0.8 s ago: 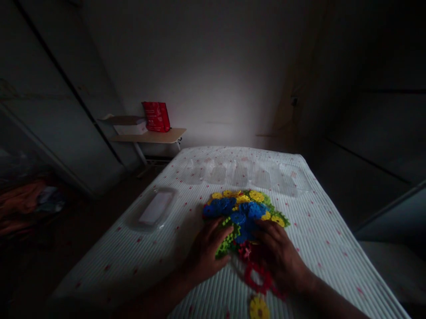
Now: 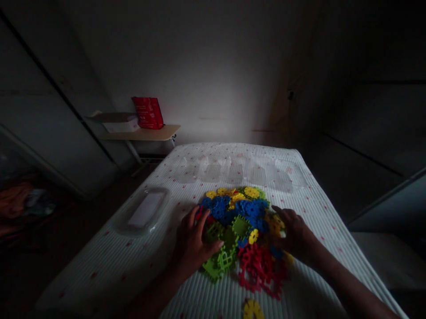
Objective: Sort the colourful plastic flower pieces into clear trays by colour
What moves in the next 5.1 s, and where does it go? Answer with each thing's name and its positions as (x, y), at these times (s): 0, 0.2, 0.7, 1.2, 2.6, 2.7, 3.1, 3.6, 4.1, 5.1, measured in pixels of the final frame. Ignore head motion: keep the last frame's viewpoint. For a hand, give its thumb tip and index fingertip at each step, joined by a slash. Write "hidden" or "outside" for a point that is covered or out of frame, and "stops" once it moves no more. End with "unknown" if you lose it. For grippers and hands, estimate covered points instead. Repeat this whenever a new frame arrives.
left hand: (217, 238)/(208, 210) (211, 243)/(203, 213) (225, 267)/(223, 222) (234, 262)/(235, 217) (242, 259)/(243, 227) (245, 270)/(245, 229) (222, 223)/(217, 201) (221, 232)/(216, 199) (231, 237)/(225, 202) (234, 227)/(240, 215)
right hand: (270, 235)/(273, 208) (276, 242)/(275, 214) (261, 249)/(262, 212) (252, 254)/(250, 215) (261, 233)/(256, 200) (263, 236)/(257, 204) (272, 229)/(266, 207) (249, 221)/(250, 200) (238, 231)/(234, 199) (258, 211)/(256, 199)

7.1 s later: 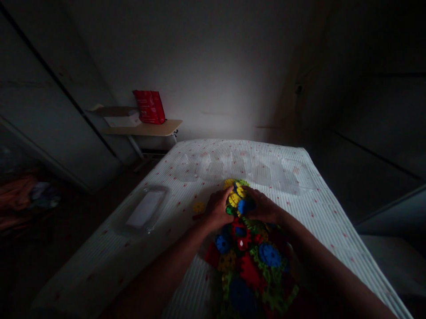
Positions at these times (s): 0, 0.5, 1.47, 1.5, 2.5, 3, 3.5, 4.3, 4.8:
pile of colourful plastic flower pieces: (246, 245) (249, 244) (256, 245) (256, 245) (251, 245) (250, 247) (249, 249) (252, 249) (254, 253)
left hand: (232, 218)/(233, 188) (240, 214)/(237, 189) (252, 234)/(260, 210) (252, 235)/(261, 209) outside (224, 191)/(226, 186) (238, 185)/(233, 182) (246, 194)/(239, 178) (253, 258)/(258, 233)
right hand: (247, 216)/(241, 187) (250, 217)/(243, 188) (279, 212)/(274, 200) (280, 211)/(274, 199) (249, 224)/(244, 213) (254, 204)/(250, 198) (238, 200)/(238, 184) (243, 211)/(243, 176) (272, 256)/(265, 223)

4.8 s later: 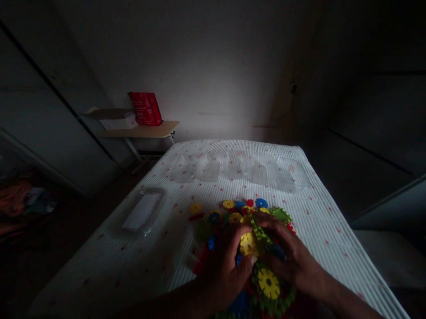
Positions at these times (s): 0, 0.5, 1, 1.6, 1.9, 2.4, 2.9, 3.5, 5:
pile of colourful plastic flower pieces: (249, 252) (246, 251) (249, 254) (246, 237) (246, 241) (251, 245) (249, 246) (254, 249) (251, 251)
left hand: (248, 257)/(252, 232) (241, 313)/(254, 292) outside/(255, 286) (240, 298)/(246, 252) (202, 242)/(203, 205) (225, 233)/(227, 198) (239, 223)/(233, 190) (239, 238)/(236, 216) outside/(257, 288)
right hand: (266, 254)/(259, 222) (277, 297)/(265, 254) (277, 317)/(267, 277) (283, 257)/(278, 222) unknown

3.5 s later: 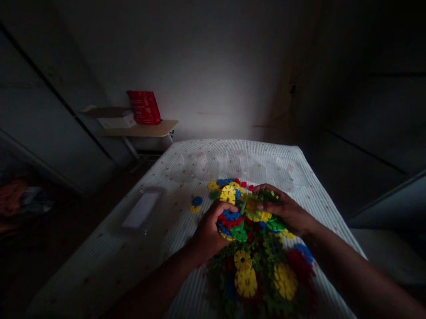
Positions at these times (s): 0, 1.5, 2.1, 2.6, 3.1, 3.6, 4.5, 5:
pile of colourful plastic flower pieces: (253, 246) (250, 249) (249, 221) (245, 222) (241, 225) (241, 227) (246, 231) (246, 234)
left hand: (238, 236)/(235, 214) outside/(256, 285) (246, 261)/(260, 253) (236, 265)/(242, 233) (221, 191)/(214, 184) (230, 183)/(229, 182) (250, 199)/(253, 184) (253, 236)/(269, 228)
right hand: (258, 208)/(257, 193) outside/(276, 261) (260, 257)/(250, 240) (256, 238)/(241, 221) (244, 189)/(250, 183) (232, 194)/(232, 186) (250, 207)/(247, 188) (267, 231)/(260, 216)

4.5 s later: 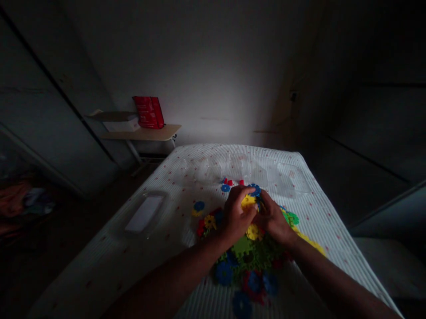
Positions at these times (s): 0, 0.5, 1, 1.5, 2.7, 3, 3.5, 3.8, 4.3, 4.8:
pile of colourful plastic flower pieces: (249, 237) (249, 241) (248, 241) (247, 249) (238, 246) (238, 244) (238, 245) (239, 246) (241, 252) (247, 245)
left hand: (253, 205)/(255, 190) (256, 242)/(271, 235) (253, 292)/(256, 280) (232, 284)/(239, 249) (219, 197)/(223, 190) (220, 193)/(222, 187) (219, 192)/(219, 189) (223, 201)/(228, 196) (233, 221)/(239, 216) (240, 272)/(248, 266)
right hand: (252, 213)/(249, 194) (269, 238)/(262, 222) (285, 254)/(275, 247) (248, 234)/(243, 213) (233, 192)/(232, 182) (228, 186)/(227, 177) (223, 191)/(221, 186) (225, 199)/(223, 191) (241, 221)/(236, 212) (267, 271)/(245, 251)

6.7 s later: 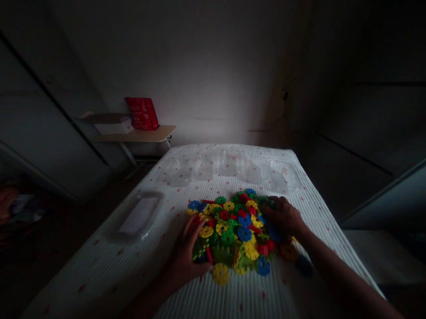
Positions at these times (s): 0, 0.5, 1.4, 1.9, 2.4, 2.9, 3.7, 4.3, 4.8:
pile of colourful plastic flower pieces: (236, 232) (236, 233) (234, 238) (231, 241) (231, 240) (232, 243) (234, 248) (238, 245) (237, 240)
left hand: (207, 261)/(204, 221) (236, 265)/(225, 222) (204, 201)/(210, 202) (222, 209)/(224, 201) (216, 196)/(219, 196) (224, 205)/(225, 187) (241, 233)/(256, 210) (230, 197)/(235, 189) (240, 203)/(245, 201)
right hand: (265, 209)/(266, 201) (238, 209)/(237, 202) (277, 224)/(271, 212) (234, 237)/(226, 219) unknown

